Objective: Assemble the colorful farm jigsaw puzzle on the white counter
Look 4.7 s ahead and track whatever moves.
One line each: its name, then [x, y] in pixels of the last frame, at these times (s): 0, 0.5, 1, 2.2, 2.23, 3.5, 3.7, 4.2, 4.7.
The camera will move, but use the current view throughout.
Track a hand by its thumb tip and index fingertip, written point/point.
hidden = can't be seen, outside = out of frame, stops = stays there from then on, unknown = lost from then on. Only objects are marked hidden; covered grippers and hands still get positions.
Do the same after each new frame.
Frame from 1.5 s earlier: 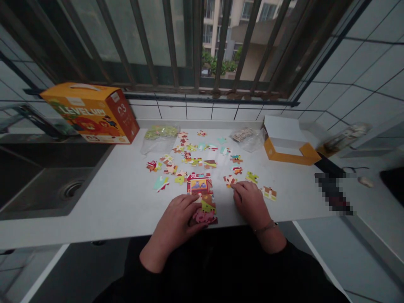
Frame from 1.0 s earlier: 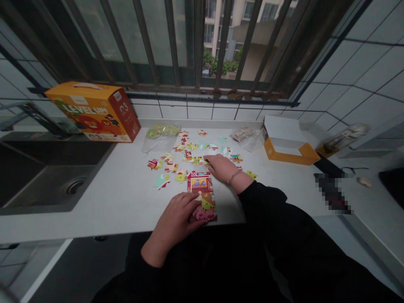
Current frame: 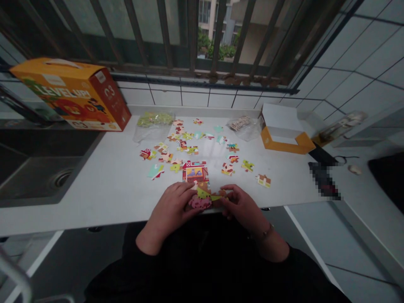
fence corner puzzle piece: [264, 180] [264, 180] [264, 180] [262, 180] [262, 180] [231, 197] stops
left hand: [200, 208]/[200, 195] [201, 209]/[200, 194] [200, 208]/[199, 196] [210, 208]/[216, 205] [210, 207]/[216, 205] [209, 207]/[217, 204] [210, 207]/[214, 205] [212, 207]/[216, 205] [218, 210]/[223, 197]
right hand: [219, 199]/[220, 191] [220, 203]/[224, 196] [218, 201]/[221, 197] [266, 185]/[262, 178] [265, 186]/[260, 178] [241, 203]/[225, 201] [240, 203]/[225, 198] stops

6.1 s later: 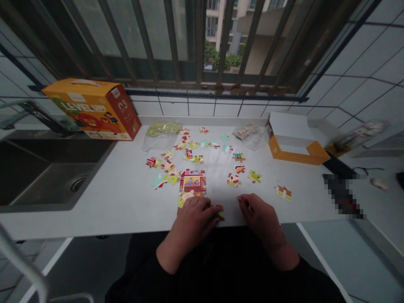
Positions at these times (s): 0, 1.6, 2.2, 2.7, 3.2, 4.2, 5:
brown fence puzzle piece: [167, 155] [169, 153] [207, 191] [230, 205] [229, 211] stops
left hand: [215, 219]/[221, 209] [169, 158]/[167, 153] [210, 180]/[215, 180] [212, 210]/[216, 209] [216, 218]/[217, 215] [215, 218]/[217, 215] [215, 216]/[224, 211]
right hand: [240, 201]/[238, 201] [235, 201]/[236, 205] [220, 196]/[220, 185] [231, 201]/[233, 194] [230, 208]/[236, 204] [232, 209]/[236, 209] [234, 218]/[229, 207]

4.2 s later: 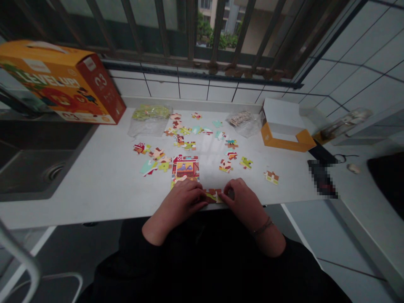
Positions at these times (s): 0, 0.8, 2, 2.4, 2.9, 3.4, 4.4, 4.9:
brown fence puzzle piece: [218, 195] [221, 196] [228, 184] hidden hidden hidden [229, 178] [229, 178]
green and brown fence puzzle piece: [170, 132] [170, 132] [170, 132] [170, 132] [167, 135] [180, 129] [223, 195] [220, 196]
right hand: [223, 193]/[226, 193] [224, 201]/[220, 192] [229, 186]/[222, 180] [185, 143]/[187, 141] [167, 137]/[170, 130] [176, 132]/[179, 131] [225, 191]/[225, 188] [222, 193]/[224, 190]

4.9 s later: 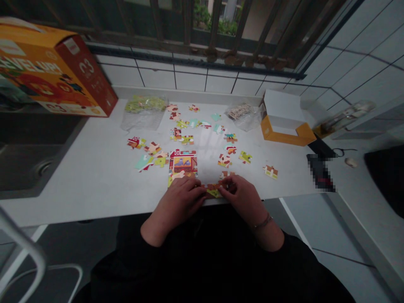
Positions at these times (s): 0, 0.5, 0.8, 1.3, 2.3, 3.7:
fence corner puzzle piece: [271, 172] [271, 172] [271, 172] [271, 172] [271, 172] [244, 185]
brown fence puzzle piece: [227, 174] [227, 174] [230, 173] [229, 181] [228, 187] [229, 188]
left hand: [203, 197]/[205, 195] [204, 196]/[204, 195] [210, 199]/[214, 193] [207, 195]/[213, 192] [208, 196]/[213, 193] [212, 200]/[223, 194]
right hand: [220, 188]/[222, 185] [221, 188]/[224, 182] [235, 178]/[232, 171] [235, 187]/[224, 180] [238, 192]/[223, 189] [249, 194]/[234, 188]

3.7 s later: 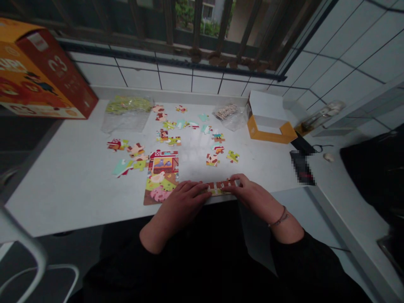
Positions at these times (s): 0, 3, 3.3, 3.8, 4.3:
fence corner puzzle piece: [232, 184] [225, 189] stops
red and cream puzzle piece: [212, 160] [210, 160] [213, 161] [219, 162] [229, 162]
left hand: [201, 201]/[211, 195] [210, 265]/[223, 253] [202, 204]/[207, 191] [194, 200]/[203, 193] [187, 198]/[198, 192]
right hand: [237, 193]/[222, 188] [214, 166]/[210, 158] [218, 165]/[209, 156] [221, 170]/[222, 161] [234, 167]/[230, 158]

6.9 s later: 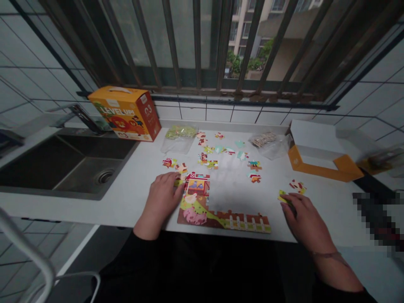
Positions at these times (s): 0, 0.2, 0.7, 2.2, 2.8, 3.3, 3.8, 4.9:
green grass puzzle piece: [179, 181] [178, 182] [174, 182] [257, 204] stops
left hand: [183, 184]/[181, 175] [178, 187]/[179, 182] [170, 188]/[173, 174] [254, 236]/[259, 223] [254, 235]/[261, 221] stops
right hand: [283, 204]/[282, 196] [284, 204]/[283, 197] [284, 204]/[284, 197] [260, 203]/[259, 200] [260, 204]/[257, 202] [264, 208]/[260, 205] [264, 211]/[260, 206] [267, 210]/[264, 208]

